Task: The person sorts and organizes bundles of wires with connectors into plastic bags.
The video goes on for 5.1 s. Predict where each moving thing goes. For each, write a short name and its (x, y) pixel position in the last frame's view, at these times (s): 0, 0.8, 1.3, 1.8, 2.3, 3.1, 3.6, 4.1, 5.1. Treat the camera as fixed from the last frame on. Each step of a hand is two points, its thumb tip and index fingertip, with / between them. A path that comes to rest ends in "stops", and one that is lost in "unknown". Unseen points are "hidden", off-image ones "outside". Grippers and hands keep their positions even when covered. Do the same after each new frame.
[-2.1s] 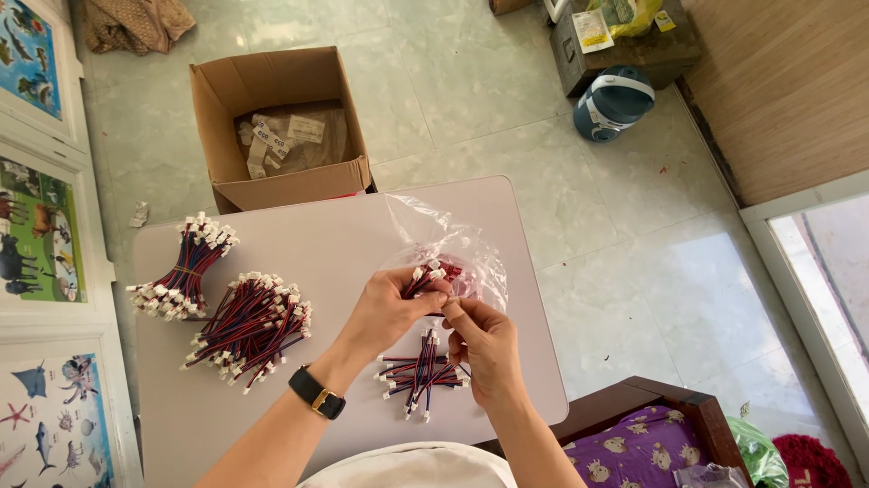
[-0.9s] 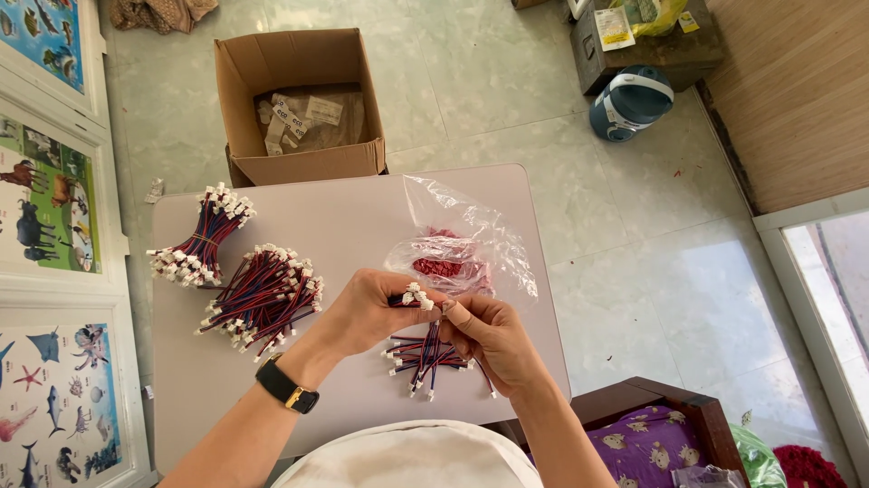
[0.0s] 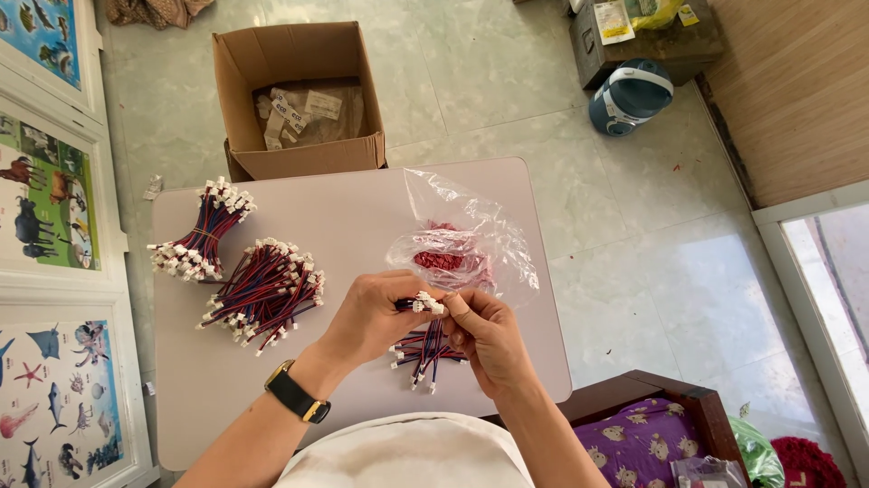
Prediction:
small bunch of red-blue wires with white connectors: (418, 304) (413, 284) (448, 250) (425, 240) (438, 253) (426, 259) (417, 281) (415, 283) (452, 236)
red-blue wire with white connectors: hidden (485, 363) (478, 360) (440, 305) (428, 299) (435, 299) (448, 293) (444, 285) hidden
left hand: (439, 315)/(445, 296) (423, 292)/(423, 294) (443, 260)/(437, 252) (440, 252)/(429, 257) (449, 262)/(444, 256) (453, 271)/(449, 268) (439, 288)/(442, 280) (440, 293)/(443, 279) (454, 244)/(448, 233)
right hand: (455, 295)/(449, 309) (464, 318)/(462, 316) (474, 330)/(476, 323) (472, 276)/(465, 277) (458, 263)/(454, 272) (466, 270)/(461, 275) (461, 283)/(457, 275) (452, 278)/(445, 290) (466, 315)/(463, 307)

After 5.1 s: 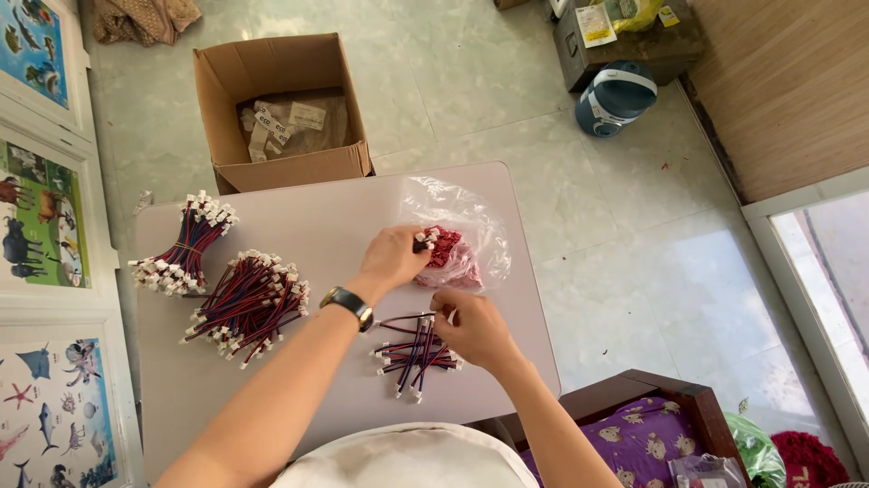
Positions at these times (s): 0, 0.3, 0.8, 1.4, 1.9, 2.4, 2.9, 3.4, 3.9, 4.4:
small bunch of red-blue wires with white connectors: (424, 241) (407, 256) (410, 293) (387, 286) (393, 291) (406, 241) (438, 248) (419, 258) (403, 271) (401, 278)
red-blue wire with white connectors: hidden hidden hidden hidden hidden hidden (455, 332) (420, 299) (435, 277) (430, 277)
left hand: (426, 249)/(420, 239) (424, 272)/(420, 262) (425, 299)/(431, 279) (404, 295)/(406, 280) (408, 297)/(411, 283) (415, 249)/(416, 243) (437, 260)/(431, 248) (431, 266)/(428, 261) (430, 283)/(430, 276) (426, 286)/(425, 275)
right hand: (440, 318)/(437, 310) (439, 279)/(432, 281) (447, 284)/(441, 289) (425, 283)/(417, 293) (430, 280)/(422, 291) (463, 332)/(460, 320) (456, 330)/(452, 321) (445, 279)/(440, 286) (448, 279)/(440, 280) (441, 280)/(433, 292)

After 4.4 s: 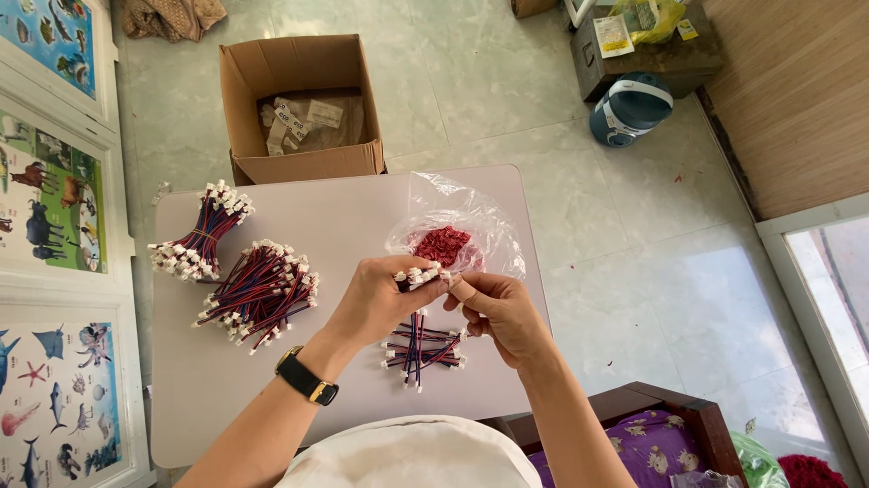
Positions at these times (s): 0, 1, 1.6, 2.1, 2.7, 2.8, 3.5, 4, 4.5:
small bunch of red-blue wires with white connectors: (417, 278) (427, 234) (435, 242) (434, 267) (424, 273) (425, 274) (420, 280) (423, 279) (437, 240)
red-blue wire with white connectors: hidden hidden (447, 309) (464, 274) (452, 270) (453, 270) (448, 270) (449, 270) hidden
left hand: (442, 287)/(441, 276) (437, 244)/(432, 242) (435, 250)/(431, 239) (456, 280)/(462, 263) (446, 284)/(450, 267) (449, 285)/(450, 268) (448, 280)/(446, 266) (452, 280)/(456, 260) (443, 250)/(445, 239)
right hand: (457, 281)/(448, 293) (461, 342)/(460, 327) (468, 294)/(460, 299) (474, 272)/(466, 276) (464, 272)/(456, 287) (464, 270)/(455, 283) (463, 269)/(459, 285) (466, 262)/(463, 277) (490, 339)/(491, 325)

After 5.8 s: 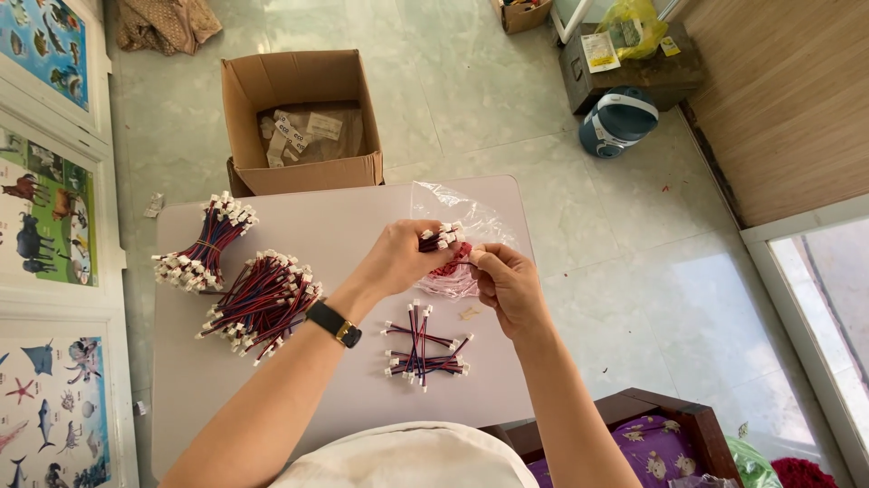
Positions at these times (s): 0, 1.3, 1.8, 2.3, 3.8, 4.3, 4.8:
small bunch of red-blue wires with white connectors: (439, 239) (438, 249) (435, 250) (442, 255) (453, 262) (434, 251) (429, 257)
red-blue wire with white connectors: hidden hidden hidden hidden (446, 332) (456, 270) (452, 266)
left hand: (456, 254)/(451, 248) (462, 254)/(460, 244) (447, 262)/(452, 249) (456, 262)/(460, 249) (444, 268)/(439, 260) (452, 265)/(448, 262) (446, 272)/(445, 266)
right hand: (474, 254)/(471, 257) (472, 256)/(466, 258) (473, 253)/(460, 261) (470, 253)/(460, 273) (471, 332)/(468, 327) (461, 266)/(454, 272) (460, 269)/(458, 266)

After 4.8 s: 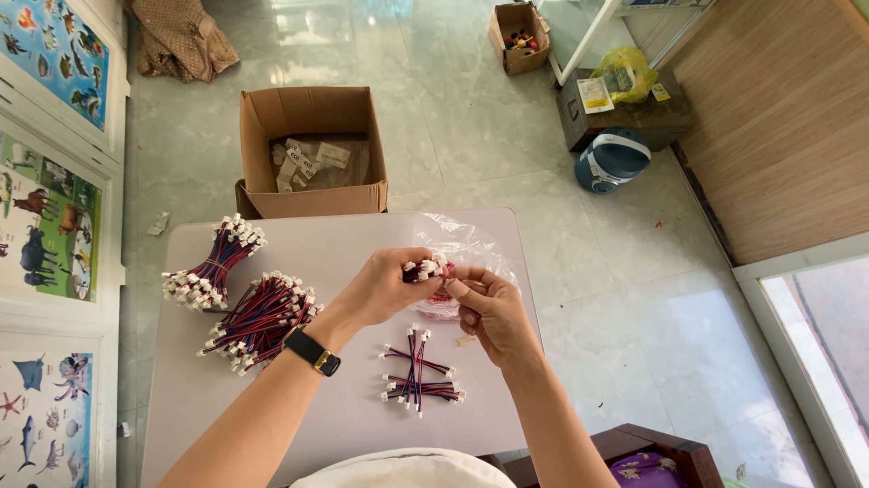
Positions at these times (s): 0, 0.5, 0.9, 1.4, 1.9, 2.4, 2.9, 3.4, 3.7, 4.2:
small bunch of red-blue wires with white connectors: (424, 270) (420, 269) (412, 265) (434, 275) (425, 262) (427, 282) (421, 282) (417, 285) (418, 280) (315, 289)
red-blue wire with white connectors: hidden hidden (423, 360) (420, 363) (414, 313) (449, 285) (446, 284) (442, 283) (441, 281) hidden
left hand: (440, 284)/(439, 278) (446, 282)/(445, 271) (430, 271)/(427, 260) (425, 280)/(424, 274) (443, 278)/(439, 274) (443, 291)/(446, 276) (439, 288)/(439, 271) (436, 285)/(436, 271) (437, 287)/(429, 277) (337, 295)/(329, 275)
right hand: (454, 280)/(452, 277) (457, 273)/(451, 279) (439, 305)/(431, 312) (429, 336)/(424, 329) (453, 282)/(447, 287) (460, 279)/(454, 277) (458, 276)/(451, 286) (453, 276)/(443, 284) (449, 275)/(441, 284) (438, 328)/(432, 336)

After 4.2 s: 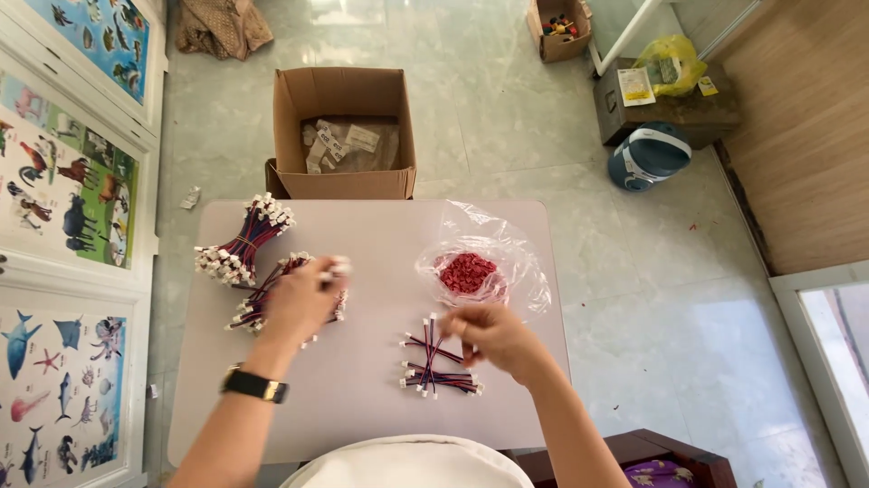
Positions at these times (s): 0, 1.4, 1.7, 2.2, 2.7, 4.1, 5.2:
red-blue wire with white connectors: (434, 350) (465, 278) (464, 280) (465, 275) (336, 268) hidden hidden
red-blue wire with white connectors: hidden (417, 359) (417, 359) (417, 359) (417, 359) (469, 251) (471, 260)
left hand: (351, 281)/(344, 262) (461, 277)/(465, 270) (459, 278)/(465, 270) (460, 281)/(467, 271) (357, 268)/(356, 262) (467, 247)/(471, 249) (459, 260)/(466, 258)
right hand: (448, 321)/(442, 330) (475, 274)/(470, 278) (474, 275)/(473, 270) (472, 272)/(465, 281) (426, 306)/(432, 304) (474, 252)/(467, 259) (478, 261)/(483, 255)

